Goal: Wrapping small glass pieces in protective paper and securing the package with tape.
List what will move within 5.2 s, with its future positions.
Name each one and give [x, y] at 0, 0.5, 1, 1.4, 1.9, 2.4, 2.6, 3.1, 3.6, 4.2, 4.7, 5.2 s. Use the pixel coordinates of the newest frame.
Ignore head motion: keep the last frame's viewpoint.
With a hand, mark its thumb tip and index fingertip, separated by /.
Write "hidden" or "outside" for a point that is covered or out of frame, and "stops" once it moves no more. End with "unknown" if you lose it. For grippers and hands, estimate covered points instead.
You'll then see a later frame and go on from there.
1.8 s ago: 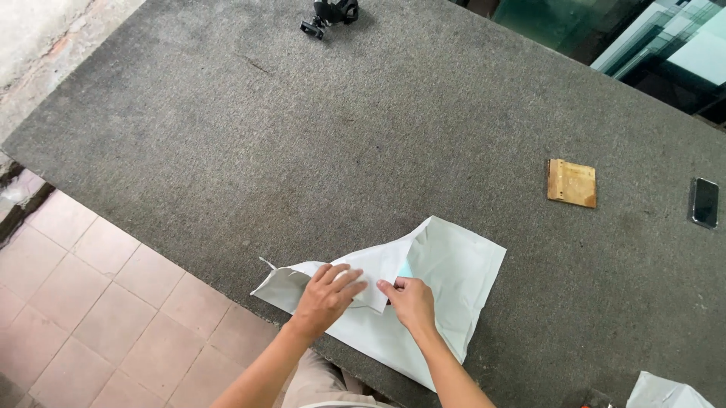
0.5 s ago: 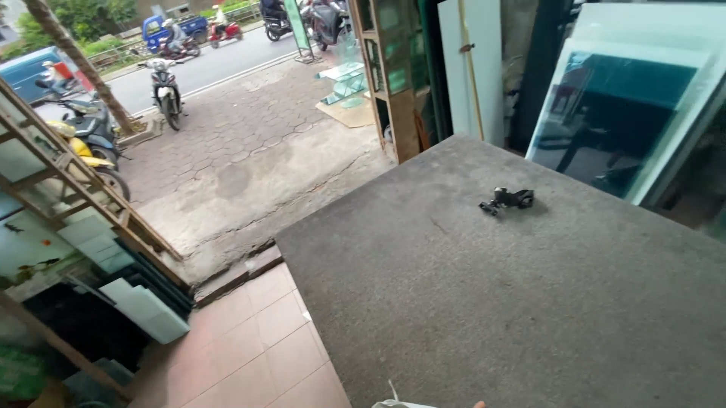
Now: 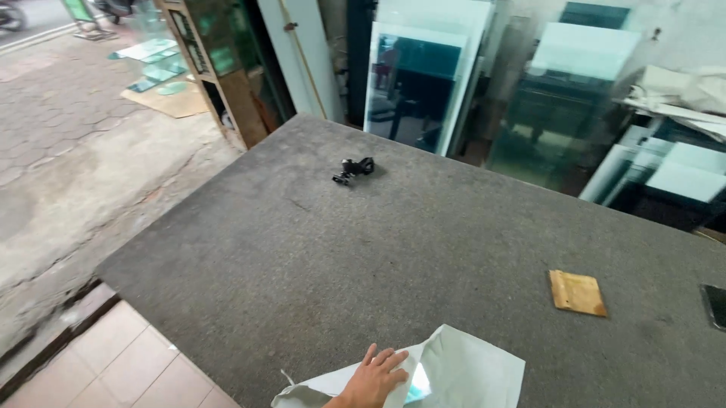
white paper wrapping around glass pieces: [437, 374] [450, 392] outside [416, 387] [398, 375] [396, 373] [398, 372] [398, 373] [400, 371] [408, 373] [403, 368] [399, 368]
left hand: [394, 385]/[401, 381] outside/[411, 387] outside/[409, 385] outside/[404, 396] outside/[404, 398] [398, 404]/[384, 403] [398, 405]/[385, 404] [392, 396]/[382, 397] [391, 364]/[391, 346] [404, 352]/[406, 351] [408, 351]/[420, 346] [406, 352]/[418, 347]

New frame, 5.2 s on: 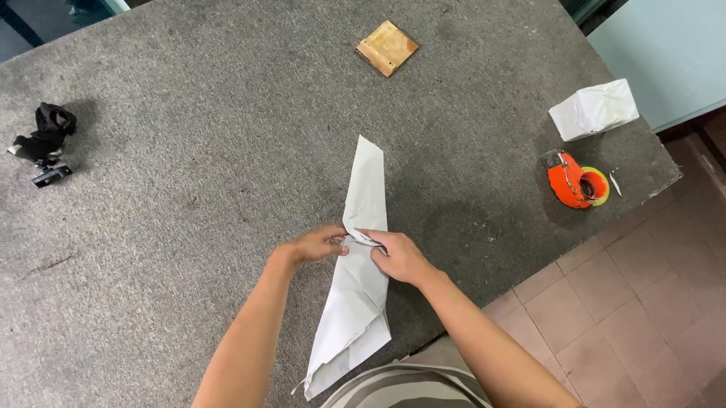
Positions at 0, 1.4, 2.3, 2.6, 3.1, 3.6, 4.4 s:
white paper wrapping around glass pieces: [358, 267] [366, 262] [365, 283] [369, 279] [367, 282] [374, 263] [374, 280]
left hand: [349, 250]/[348, 231] [359, 248]/[367, 238] [348, 256]/[356, 242] [363, 266]/[356, 250] [358, 270]/[320, 257] [394, 280]/[332, 260] [385, 286]/[363, 276]
right hand: [373, 247]/[357, 229] [363, 223]/[356, 214] [386, 302]/[357, 286] [389, 326]/[363, 305] [338, 211]/[330, 234] [431, 293]/[409, 297] [370, 275]/[359, 253]

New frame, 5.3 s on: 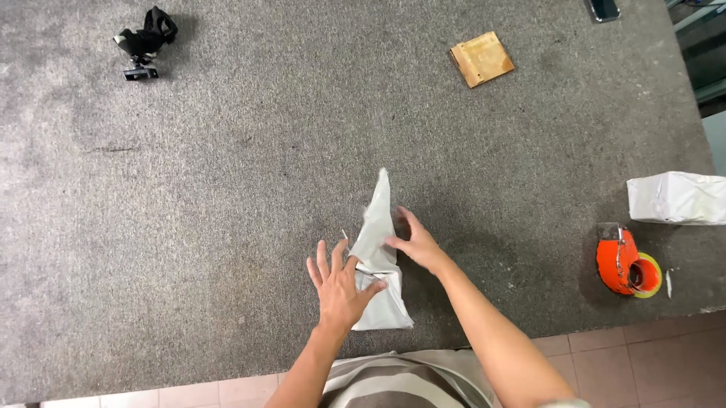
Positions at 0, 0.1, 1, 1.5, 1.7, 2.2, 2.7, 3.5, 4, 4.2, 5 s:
white paper wrapping around glass pieces: [379, 278] [378, 279] [379, 302] [375, 302] [378, 298] [382, 300] [377, 299] [362, 301] [369, 309] [370, 308] [356, 307]
orange tape dispenser: [624, 262] [624, 262] [624, 262] [624, 262] [624, 262] [624, 262] [611, 257] [368, 351] outside outside [368, 354]
left hand: [386, 286]/[360, 269] [387, 287]/[360, 269] [367, 284]/[383, 268] [366, 291]/[378, 274] [364, 304]/[376, 280] [371, 297]/[371, 284] [368, 299]/[368, 282] [368, 295]/[377, 277] [367, 300]/[376, 283] [368, 300]/[376, 284] [363, 306]/[377, 280]
right hand: [380, 241]/[389, 212] [373, 245]/[383, 210] [390, 306]/[364, 285] [378, 329]/[372, 293] [384, 330]/[371, 309] [433, 361]/[417, 340] [583, 267]/[602, 274] [373, 344]/[363, 346] outside outside [384, 345]/[367, 357]

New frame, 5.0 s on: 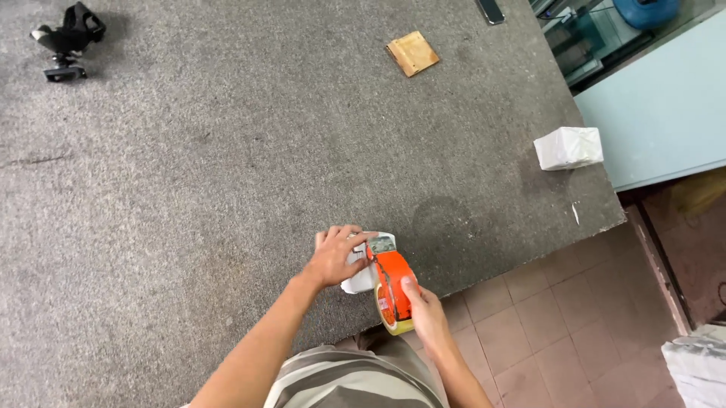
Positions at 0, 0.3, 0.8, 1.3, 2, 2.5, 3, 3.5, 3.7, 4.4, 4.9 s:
white paper wrapping around glass pieces: [363, 263] [373, 260] [375, 258] [371, 224] [365, 208] [343, 238] [315, 250] [313, 243] [312, 243] [251, 223] [252, 218]
orange tape dispenser: [394, 287] [392, 305] [389, 328] [385, 283] [380, 289] [410, 311] [390, 286] [378, 280] [374, 280] [272, 219] [314, 245]
left hand: [370, 259]/[377, 235] [366, 263]/[378, 233] [368, 294]/[368, 236] [366, 232]/[350, 196] [350, 181]/[332, 184] [308, 221]/[328, 230] [275, 251]/[291, 263] [333, 283]/[303, 245] [335, 279]/[300, 245] [249, 241]/[221, 234] [262, 244]/[252, 236]
right hand: [404, 277]/[389, 295] [403, 308]/[400, 332] [396, 336]/[387, 339] [391, 292]/[391, 307] [387, 287]/[396, 307] [421, 314]/[430, 330] [402, 287]/[427, 297] [391, 281]/[412, 293] [387, 282]/[402, 294] [273, 218]/[298, 236] [315, 243]/[334, 258]

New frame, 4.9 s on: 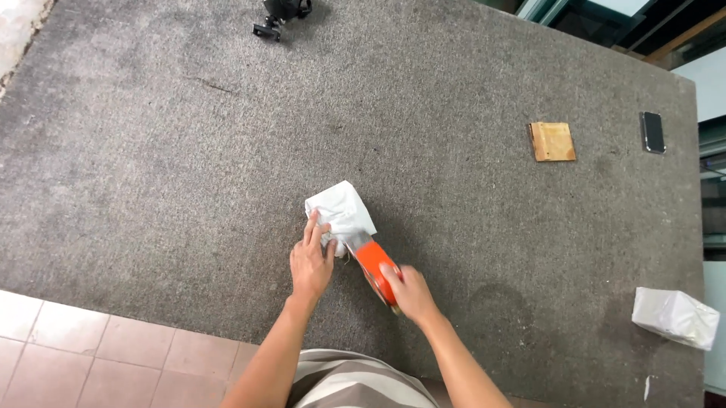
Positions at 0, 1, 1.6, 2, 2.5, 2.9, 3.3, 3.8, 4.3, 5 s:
white paper wrapping around glass pieces: [339, 215] [341, 210] [338, 207] [338, 206] [338, 200] [329, 180] [319, 162] [318, 158] stops
orange tape dispenser: [375, 267] [406, 287] [416, 296] [455, 298] stops
left hand: [335, 241]/[331, 230] [370, 242]/[374, 206] [364, 232]/[367, 203] [365, 233]/[367, 204] [366, 221]/[367, 196] [341, 173]/[342, 149] [302, 132]/[310, 134] [320, 178]/[290, 140] stops
right hand: [380, 267]/[387, 289] [371, 270]/[379, 275] [395, 283]/[410, 296] [384, 251]/[390, 244] [364, 241]/[359, 243] [345, 188]/[341, 196] [346, 166]/[343, 152] [334, 140]/[336, 144] [330, 150]/[337, 152] [343, 159]/[344, 154]

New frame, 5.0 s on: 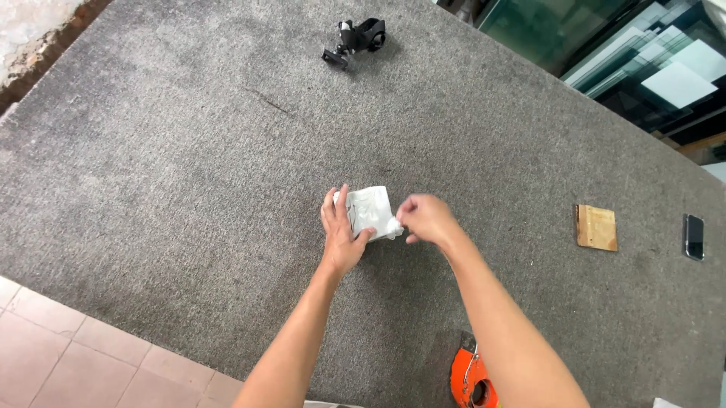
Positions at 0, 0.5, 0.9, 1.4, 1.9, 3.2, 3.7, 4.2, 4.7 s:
white paper wrapping around glass pieces: [369, 213] [367, 216] [373, 215] [373, 219] [375, 237] [380, 350] [375, 369] stops
orange tape dispenser: [472, 377] [472, 377] [472, 377] [472, 377] [472, 377] [476, 380] outside outside outside
left hand: [371, 231]/[346, 184] [366, 246]/[347, 185] [380, 238]/[367, 181] [366, 250]/[391, 190] [371, 266]/[395, 220] [361, 359]/[343, 315] [434, 395]/[440, 374] [393, 401]/[393, 407] [369, 292]/[372, 298]
right hand: [400, 223]/[400, 215] [377, 253]/[378, 251] [380, 244]/[377, 249] [396, 339]/[397, 354] outside [457, 397]/[469, 401] outside outside outside

